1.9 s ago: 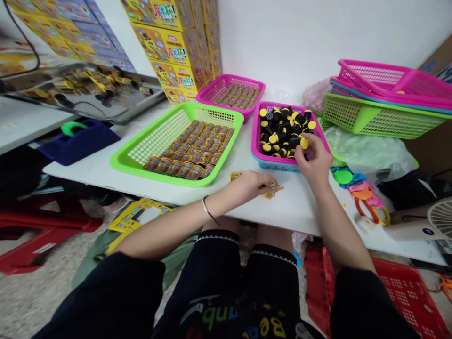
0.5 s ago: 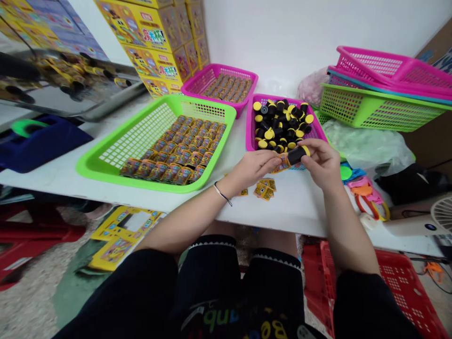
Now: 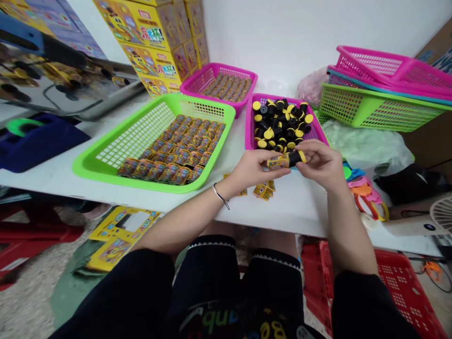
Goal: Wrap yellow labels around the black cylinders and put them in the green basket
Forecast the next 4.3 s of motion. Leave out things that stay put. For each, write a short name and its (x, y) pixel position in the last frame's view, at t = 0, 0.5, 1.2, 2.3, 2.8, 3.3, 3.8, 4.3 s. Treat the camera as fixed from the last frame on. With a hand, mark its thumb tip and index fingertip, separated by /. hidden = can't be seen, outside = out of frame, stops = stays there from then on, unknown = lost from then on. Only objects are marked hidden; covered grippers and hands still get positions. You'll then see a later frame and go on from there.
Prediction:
black cylinder with yellow cap: (293, 158) (280, 161) (272, 164) (168, 138) hidden hidden hidden hidden
yellow printed label sleeve: (278, 162) (274, 164) hidden (168, 139) hidden hidden hidden hidden
left hand: (290, 172)/(286, 163) (290, 171)/(284, 166) (286, 175)/(284, 163) (184, 147)/(179, 140) (173, 144)/(173, 142) (262, 196)/(261, 198) (252, 198)/(254, 202) (294, 168)/(286, 168)
right hand: (295, 165)/(295, 150) (286, 169)/(286, 153) (269, 177)/(271, 161) (278, 149)/(281, 139) unknown

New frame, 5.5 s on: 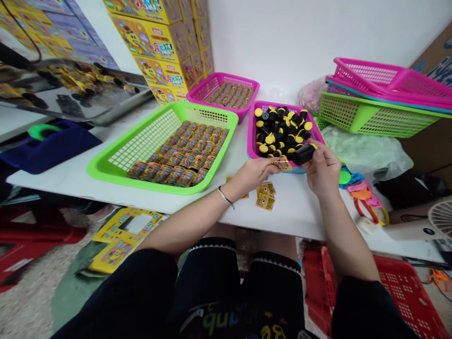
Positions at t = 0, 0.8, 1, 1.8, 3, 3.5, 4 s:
black cylinder with yellow cap: (304, 153) (292, 160) (288, 165) (283, 163) (269, 170) (269, 172) (271, 182)
left hand: (274, 164)/(279, 167) (281, 167)/(287, 160) (288, 173)/(290, 161) (286, 176)/(277, 137) (278, 175)/(271, 152) (278, 177)/(274, 148) (282, 198)/(292, 160)
right hand: (314, 152)/(304, 142) (294, 165)/(294, 151) (290, 173)/(290, 158) (301, 159)/(292, 160) (268, 181)/(261, 167) (266, 185)/(264, 171) (276, 193)/(266, 198)

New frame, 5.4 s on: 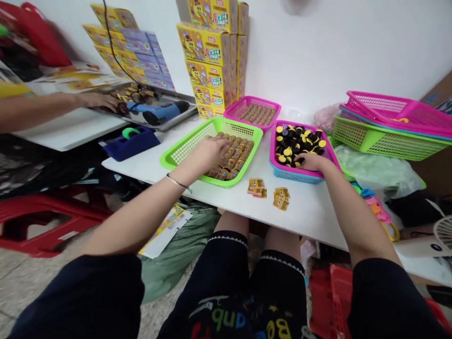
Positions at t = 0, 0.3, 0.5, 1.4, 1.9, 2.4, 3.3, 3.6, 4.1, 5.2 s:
black cylinder with yellow cap: hidden (305, 156) (317, 156) (323, 158) (311, 166) (309, 167) (303, 169) (299, 165) (295, 172) (295, 173)
yellow printed label sleeve: hidden (283, 200) (278, 215) (300, 168) (293, 170) (294, 169) (294, 170) (294, 166) (291, 174) (291, 176)
left hand: (230, 150)/(232, 150) (282, 217)/(287, 203) (271, 228)/(279, 220) (300, 163)/(288, 175) (286, 159)/(286, 176) (288, 161)/(284, 178) (303, 178)/(302, 166) (303, 174)/(300, 161) (306, 182)/(298, 171) (307, 183)/(300, 164)

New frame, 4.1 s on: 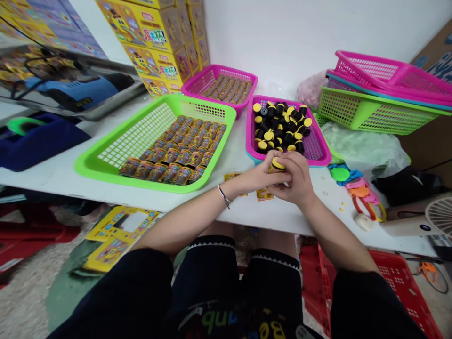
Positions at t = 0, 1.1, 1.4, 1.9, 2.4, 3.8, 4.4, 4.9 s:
black cylinder with yellow cap: (278, 165) (279, 166) (269, 174) hidden hidden hidden hidden hidden
yellow printed label sleeve: (273, 169) (274, 170) (263, 177) hidden hidden hidden hidden hidden
black cylinder with yellow cap: hidden hidden hidden hidden (293, 128) (302, 148) (301, 149) (308, 138)
yellow printed label sleeve: hidden hidden hidden hidden hidden (268, 188) (267, 193) (283, 165)
left hand: (292, 177)/(282, 163) (294, 179)/(284, 154) (277, 189)/(272, 168) (149, 144)/(149, 146) (192, 160)/(203, 154) (268, 194)/(266, 193) (272, 193)/(281, 191) (292, 169)/(285, 147)
right hand: (272, 177)/(279, 159) (276, 180)/(281, 172) (268, 192)/(282, 177) (264, 153)/(263, 142) (283, 132)/(288, 123) (293, 149)/(296, 141) (293, 149)/(294, 142) (306, 142)/(311, 133)

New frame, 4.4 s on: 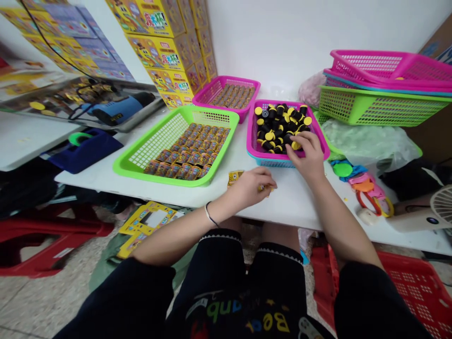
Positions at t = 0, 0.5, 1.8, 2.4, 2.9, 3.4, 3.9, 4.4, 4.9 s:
black cylinder with yellow cap: (296, 145) (301, 134) (287, 156) (284, 156) (279, 156) (281, 156) (277, 151) (272, 159) (268, 162)
yellow printed label sleeve: (265, 187) (279, 161) (273, 165) (270, 160) (271, 159) (275, 157) (271, 154) hidden hidden
left hand: (270, 187)/(278, 185) (287, 164)/(280, 144) (280, 160)/(267, 142) (284, 168)/(268, 145) (282, 167)/(279, 146) (281, 165)/(275, 141) (281, 161)/(273, 137) (284, 169)/(277, 145) unknown
right hand: (289, 146)/(289, 139) (298, 138)/(304, 130) (289, 160)/(289, 146) (285, 162)/(287, 150) (274, 157)/(283, 153) (285, 152)/(289, 153) (283, 151)/(286, 148) (268, 173)/(269, 155) (265, 173)/(264, 163)

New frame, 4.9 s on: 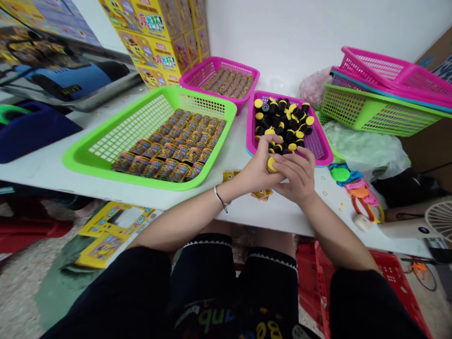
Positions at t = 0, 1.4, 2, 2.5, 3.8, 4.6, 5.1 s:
black cylinder with yellow cap: (273, 165) (214, 127) hidden hidden hidden hidden hidden
black cylinder with yellow cap: hidden hidden hidden hidden (315, 141) (303, 154) (294, 160)
yellow printed label sleeve: hidden hidden hidden (263, 189) (284, 143) (284, 159) (280, 161)
right hand: (268, 177)/(269, 166) (288, 153)/(292, 146) (280, 152)/(279, 140) (283, 150)/(283, 145) (317, 145)/(321, 128) (304, 162)/(302, 145) (295, 173)/(300, 154)

